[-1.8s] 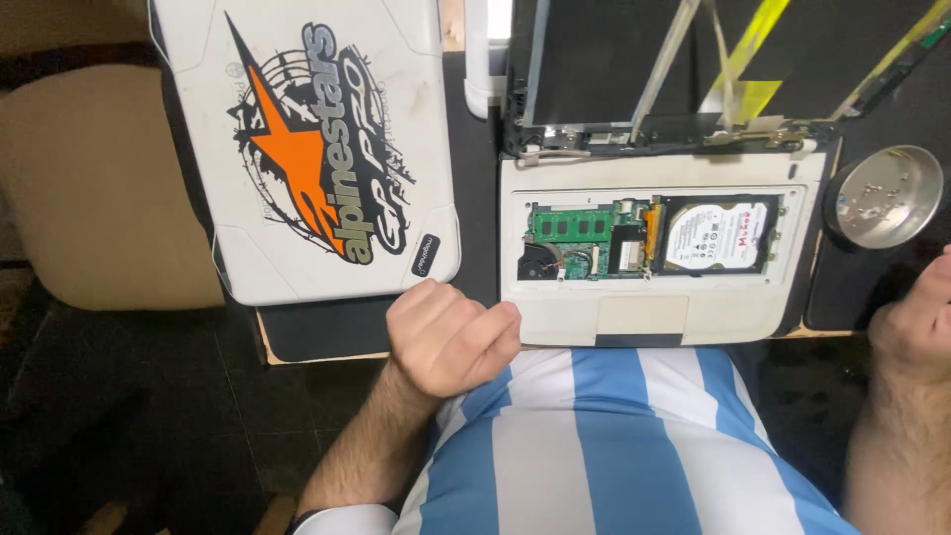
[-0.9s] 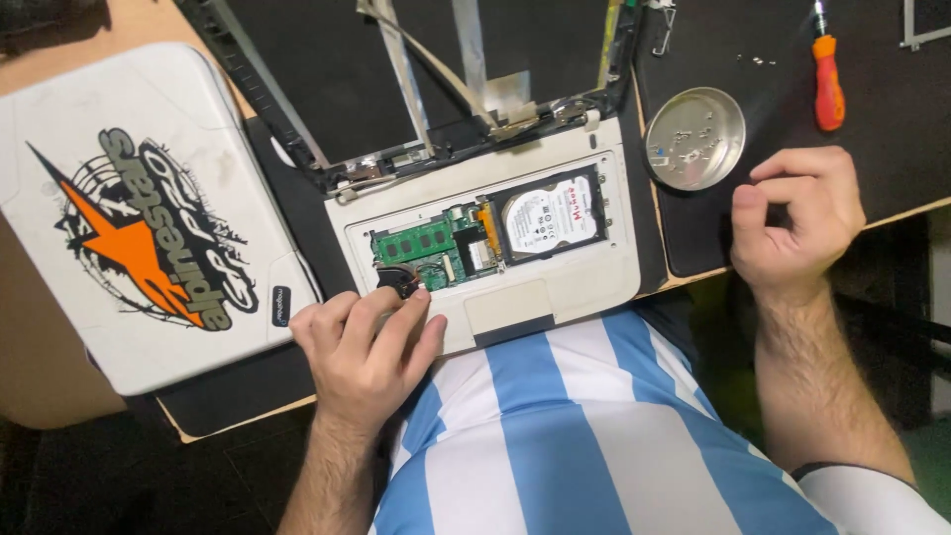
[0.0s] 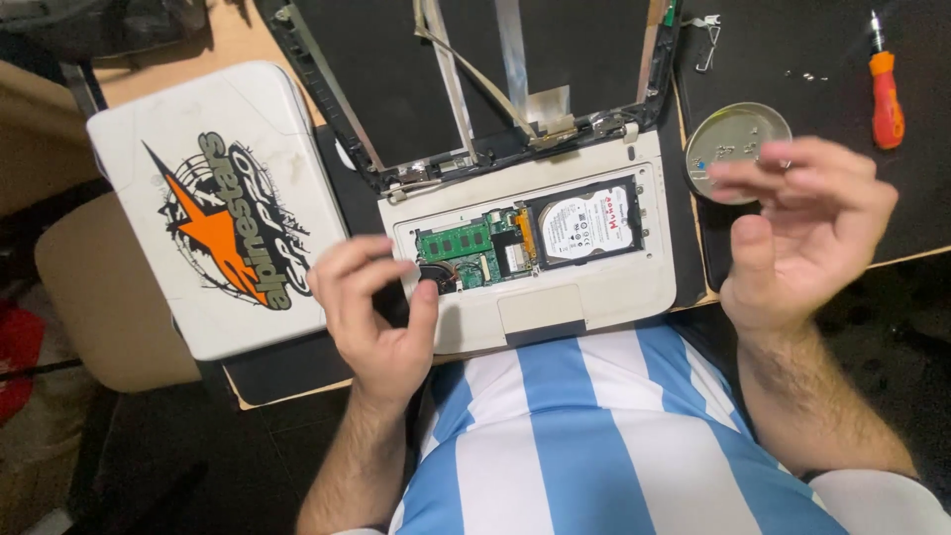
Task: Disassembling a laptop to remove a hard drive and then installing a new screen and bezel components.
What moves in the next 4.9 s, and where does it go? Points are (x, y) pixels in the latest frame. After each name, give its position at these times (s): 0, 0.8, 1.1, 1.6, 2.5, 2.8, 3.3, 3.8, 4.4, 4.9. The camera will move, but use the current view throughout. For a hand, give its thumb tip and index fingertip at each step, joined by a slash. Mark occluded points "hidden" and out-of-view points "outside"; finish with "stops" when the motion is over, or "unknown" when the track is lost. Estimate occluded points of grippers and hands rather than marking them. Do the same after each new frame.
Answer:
open white netbook with dark lid: (513, 166) (499, 169) (503, 175) (517, 201) (521, 225) stops
gray metal cover plate with cutout: hidden hidden hidden (445, 7) (445, 7) (469, 8) outside outside (365, 414) (553, 302)
left hand: (425, 278)/(406, 269) (282, 194)/(320, 128) (283, 199)/(298, 121) (314, 219)/(338, 171) (374, 140)/(365, 141) (409, 98)/(394, 9) (413, 86)/outside (382, 17)/outside (385, 390)/(298, 345) (274, 376)/(261, 230)
right hand: (750, 218)/(799, 176) (702, 54)/outside (635, 117)/outside (623, 128)/(689, 32) (613, 281)/(611, 277) (608, 278)/(609, 278) (607, 277)/(609, 279) (606, 275)/(608, 273) (579, 344)/(582, 293) (608, 304)/(588, 302)

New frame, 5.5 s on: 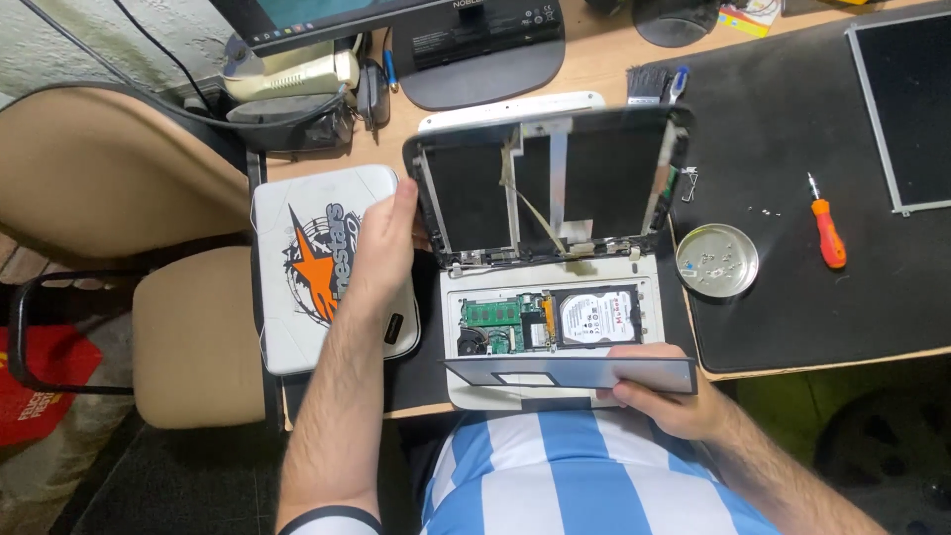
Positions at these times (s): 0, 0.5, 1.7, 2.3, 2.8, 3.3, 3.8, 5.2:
gray metal cover plate with cutout: (571, 373) (586, 326) (554, 334) (541, 353) (533, 330) (553, 321) stops
left hand: (408, 181)/(434, 222) (413, 227)/(389, 193) (478, 349)/(432, 283) (447, 368)/(439, 331) (440, 346)/(430, 310) (462, 336)/(453, 302) (461, 338)/(453, 302) (483, 330)/(465, 303)
right hand: (610, 388)/(598, 388) (635, 349)/(624, 372) (663, 340)/(675, 311) (629, 383)/(634, 355) (638, 356)/(637, 346) (645, 355)/(642, 340) (645, 357)/(639, 343) (629, 388)/(635, 343)

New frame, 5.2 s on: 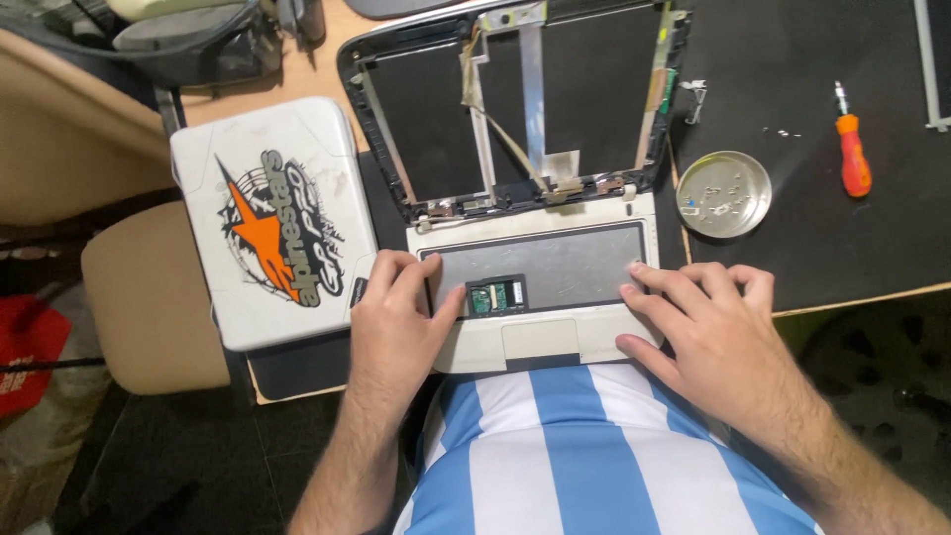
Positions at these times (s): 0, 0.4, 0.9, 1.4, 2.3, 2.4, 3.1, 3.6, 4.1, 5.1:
orange-handled screwdriver: (851, 143) (851, 143) (851, 143) (851, 143) (845, 150) (846, 151) (876, 193) (834, 196) (796, 202) (713, 262)
left hand: (459, 288)/(436, 259) (416, 286)/(415, 259) (434, 298)/(426, 264) (534, 294)/(549, 267) (598, 265)/(628, 261) (599, 262)/(631, 257) (605, 274)/(633, 259) (604, 287)/(626, 270) (603, 286)/(625, 269) (608, 284)/(614, 278)
right hand: (620, 342)/(627, 293) (624, 342)/(630, 293) (621, 338)/(630, 293) (623, 346)/(629, 294) (829, 176)/(879, 132) (849, 166)/(865, 139) (921, 180)/(907, 179) (809, 175)/(849, 171) (757, 184)/(798, 182) (691, 261)/(739, 239)

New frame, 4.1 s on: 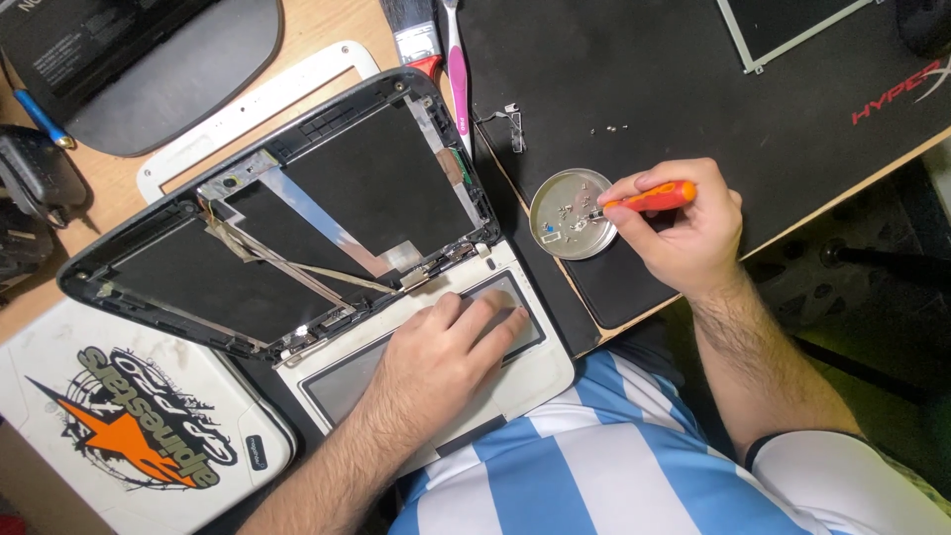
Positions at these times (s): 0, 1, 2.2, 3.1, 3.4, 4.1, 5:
orange-handled screwdriver: (645, 199) (589, 286) (584, 288) (578, 319) (522, 328) (520, 309) (519, 317)
right hand: (602, 196)/(637, 184) (569, 294)/(604, 259) (563, 294)/(596, 266) (541, 316)/(569, 309) (522, 340)/(539, 332) (574, 302)/(543, 317) (517, 321)/(572, 324)

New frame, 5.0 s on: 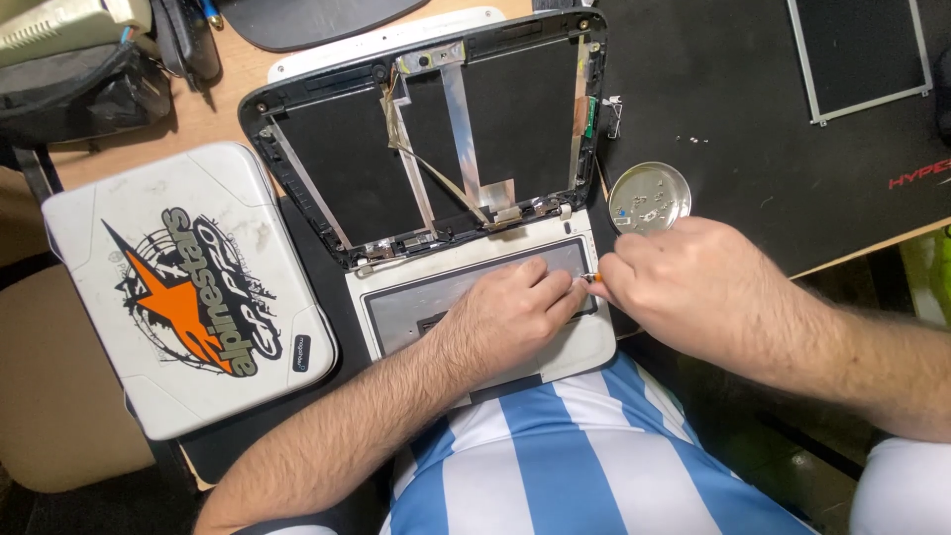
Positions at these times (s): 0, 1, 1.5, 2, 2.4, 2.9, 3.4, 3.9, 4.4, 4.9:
orange-handled screwdriver: (597, 278) hidden hidden hidden hidden hidden (622, 277) (759, 159) (745, 156) (738, 175)
LCD screen panel with metal frame: (859, 52) (859, 52) (859, 52) (859, 52) (859, 52) (859, 52) (859, 52) (859, 52) (859, 52) outside
left hand: (569, 291)/(577, 285) (564, 291)/(577, 283) (561, 291)/(576, 283) (562, 291)/(570, 290) (570, 298)/(570, 291) (572, 299)/(570, 294) (574, 299)/(581, 281) (565, 299)/(583, 276) (568, 303)/(581, 281) (562, 335)/(576, 314)
right hand: (593, 283)/(646, 292) (632, 274)/(631, 293) (633, 278)/(627, 285) (625, 271)/(620, 285) (623, 286)/(608, 274) (620, 277)/(606, 269) (629, 280)/(649, 279) (751, 162)/(769, 161) (750, 154)/(764, 155) (791, 53)/outside

